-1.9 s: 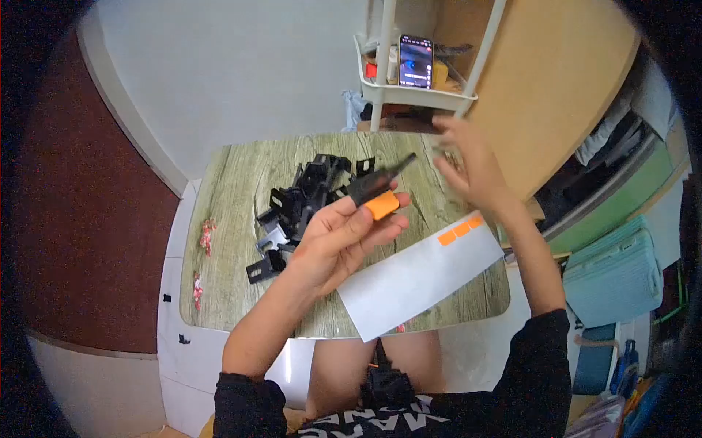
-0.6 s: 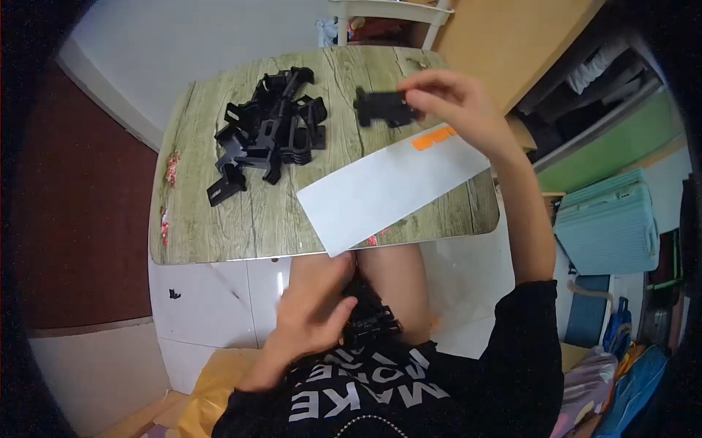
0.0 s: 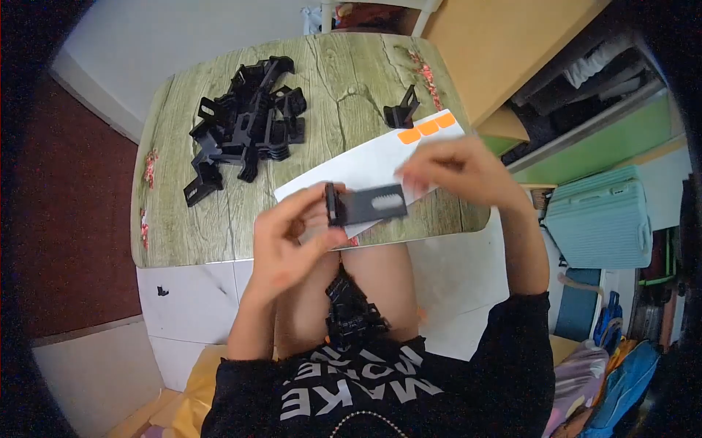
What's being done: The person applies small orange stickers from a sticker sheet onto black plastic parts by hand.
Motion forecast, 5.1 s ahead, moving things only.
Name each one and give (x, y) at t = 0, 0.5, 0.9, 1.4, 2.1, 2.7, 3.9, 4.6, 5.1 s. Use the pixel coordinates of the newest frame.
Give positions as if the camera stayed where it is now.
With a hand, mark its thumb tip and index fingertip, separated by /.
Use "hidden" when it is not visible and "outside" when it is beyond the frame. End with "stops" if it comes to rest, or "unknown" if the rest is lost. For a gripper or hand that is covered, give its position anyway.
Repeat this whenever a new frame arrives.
black plastic bracket: (362, 205) (357, 206) (368, 199) (359, 179) (334, 168) (329, 174) (325, 180) (316, 179) (311, 171)
white sticker backing sheet: (371, 173) (372, 179) (389, 164) (384, 168) stops
left hand: (347, 235)/(340, 183) (335, 219)/(335, 183) (346, 218)/(347, 179) (320, 226)/(343, 171) (299, 190)/(334, 173) (299, 194)/(332, 168) (293, 201)/(322, 175) (301, 208)/(322, 164) (297, 198)/(320, 168)
right hand: (416, 177)/(406, 178) (415, 136)/(412, 126) (478, 109)/(470, 102) (403, 256)/(369, 197) (386, 210)/(366, 169) (358, 214)/(346, 202) (337, 209)/(317, 205) (330, 236)/(318, 204) (337, 200)/(338, 168)

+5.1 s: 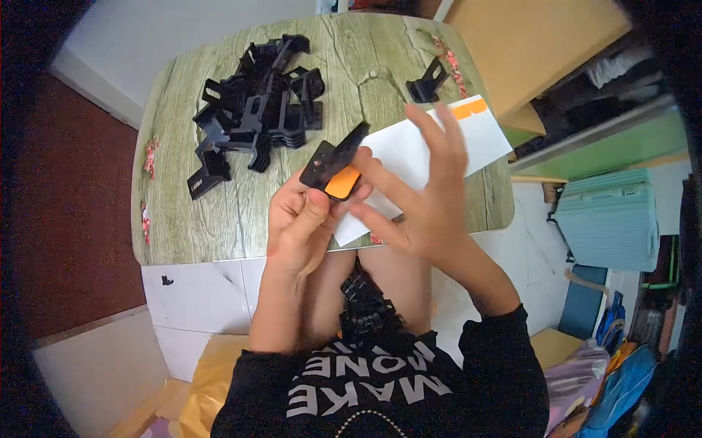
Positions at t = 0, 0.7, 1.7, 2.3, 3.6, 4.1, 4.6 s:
black plastic bracket: (335, 163) (375, 288) hidden hidden hidden hidden hidden
black plastic bracket: (427, 83) (425, 88) (380, 186) (378, 188) (404, 287) (412, 294) (377, 240)
white sticker backing sheet: (412, 160) (412, 160) (412, 163) (420, 163) (413, 225) stops
left hand: (320, 195)/(344, 159) (357, 308)/(367, 281) (367, 213)/(366, 172) (363, 218)/(364, 175) (357, 353)/(398, 289) (364, 357)/(394, 296) (348, 319)/(379, 259)
right hand: (363, 196)/(366, 160) (445, 77)/(443, 68) (472, 128)/(461, 116) (478, 135)/(469, 126) (398, 331)/(394, 350) (396, 333)/(389, 357) (376, 318)/(364, 301)

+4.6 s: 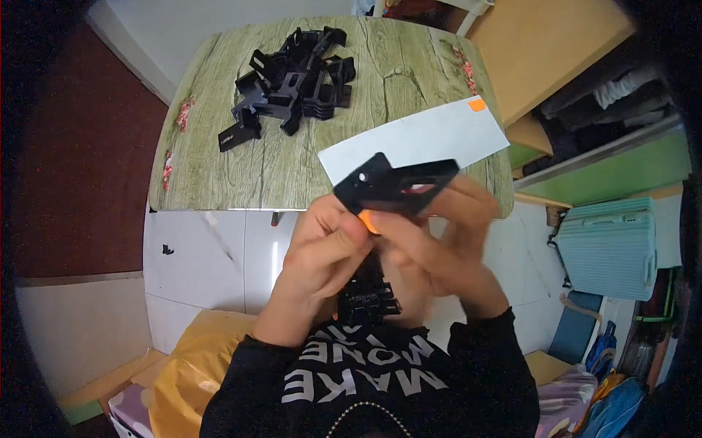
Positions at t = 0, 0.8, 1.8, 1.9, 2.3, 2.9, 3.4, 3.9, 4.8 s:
black plastic bracket: (389, 187) (370, 268) hidden hidden hidden hidden hidden hidden hidden
black plastic bracket: (342, 96) (342, 96) (342, 96) (342, 96) (342, 96) (387, 148) (406, 238) (398, 215) (407, 225)
white sticker backing sheet: (417, 149) (414, 151) (405, 151) stops
left hand: (361, 229)/(391, 192) (352, 254)/(368, 223) (387, 214)/(382, 168) (388, 197)/(390, 156) (384, 200)/(390, 163) (336, 170)/(384, 207) (368, 275)/(418, 213) (349, 268)/(369, 163) (365, 287)/(370, 173)
right hand: (382, 253)/(374, 229) (499, 105)/(492, 93) (485, 138)/(480, 127) (489, 136)/(486, 125) (410, 84)/(395, 76) (466, 122)/(425, 115) (562, 247)/(537, 240) (393, 264)/(398, 261) (401, 247)/(378, 258)

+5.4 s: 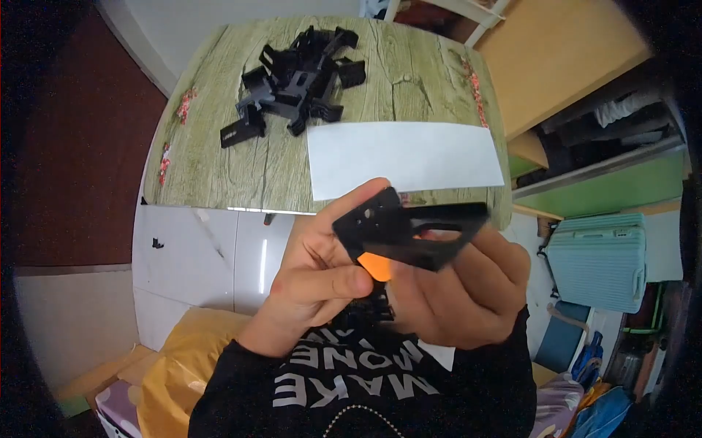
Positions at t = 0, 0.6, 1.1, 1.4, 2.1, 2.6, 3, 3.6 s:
black plastic bracket: (401, 230) (366, 247) (351, 311) hidden hidden hidden hidden hidden
bunch of stickered black brackets: (366, 309) (366, 309) (352, 328) (353, 349) (349, 346) (343, 357) (332, 398) outside
left hand: (375, 301)/(377, 186) (343, 308)/(337, 231) (355, 342)/(351, 309) (369, 367)/(359, 333) (343, 349)/(337, 315) (336, 359)/(330, 329) (318, 406)/(297, 370) outside/(278, 413)
right hand: (408, 257)/(397, 263) (376, 276)/(365, 256) (345, 323)/(350, 289) (352, 356)/(354, 323) (346, 351)/(347, 340) (344, 370)/(340, 361) (342, 406)/(322, 405) outside

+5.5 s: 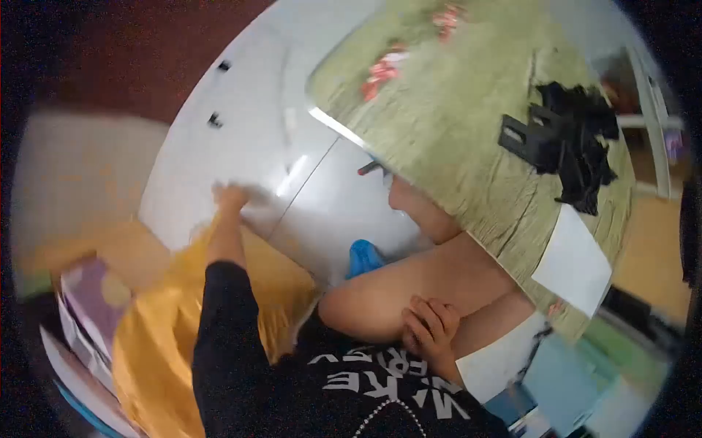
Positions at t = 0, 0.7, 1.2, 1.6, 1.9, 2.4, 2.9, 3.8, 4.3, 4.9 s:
white sticker backing sheet: (573, 263) (498, 257) (592, 264) stops
clear plastic bag of sticker sheets: hidden hidden (496, 333) (496, 333) (496, 333) (457, 314) (457, 298) (459, 304) (457, 300) (496, 368)
left hand: (244, 185)/(236, 185) (234, 214)/(206, 223) unknown
right hand: (407, 321)/(407, 313) (526, 320)/(554, 299) unknown

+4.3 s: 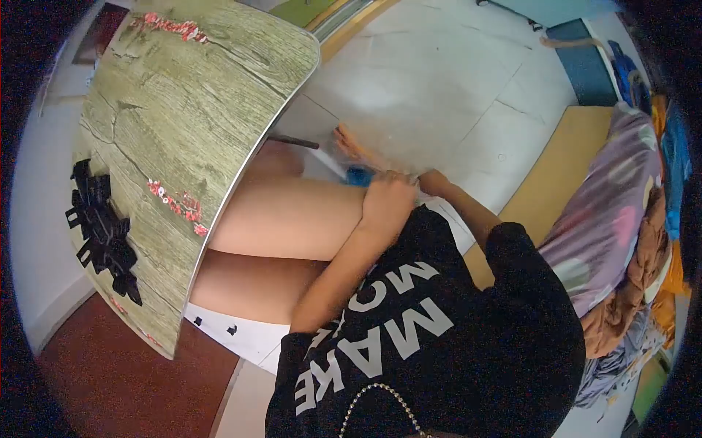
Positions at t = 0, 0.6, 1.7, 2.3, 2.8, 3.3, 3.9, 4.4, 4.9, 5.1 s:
clear plastic bag of sticker sheets: (371, 150) (428, 151) (398, 169) stops
full sheet of orange stickers: hidden hidden (165, 283) (178, 155) (109, 245) (109, 245) (142, 201) (137, 211) (145, 183) (144, 171)
black plastic bracket: (96, 192) (96, 192) (96, 192) (96, 192) (72, 223) (230, 386) (196, 252) (210, 276) (196, 311) (182, 296)
left hand: (402, 192)/(403, 188) (449, 190)/(453, 172) (217, 319)/(208, 287) (159, 291)/(140, 294) (168, 313)/(148, 278) (206, 390)/(234, 354) (206, 276)/(163, 264) (213, 298)/(176, 283) (194, 338)/(162, 311) (183, 330)/(150, 299)
right hand: (428, 181)/(426, 178) (464, 148)/(458, 141) (214, 261)/(189, 236) (152, 127)/(155, 110) (81, 228)/(73, 232) (177, 370)/(178, 395) (135, 232)/(133, 229) (162, 242)/(154, 235) (201, 226)/(173, 218) (214, 162)/(183, 174)

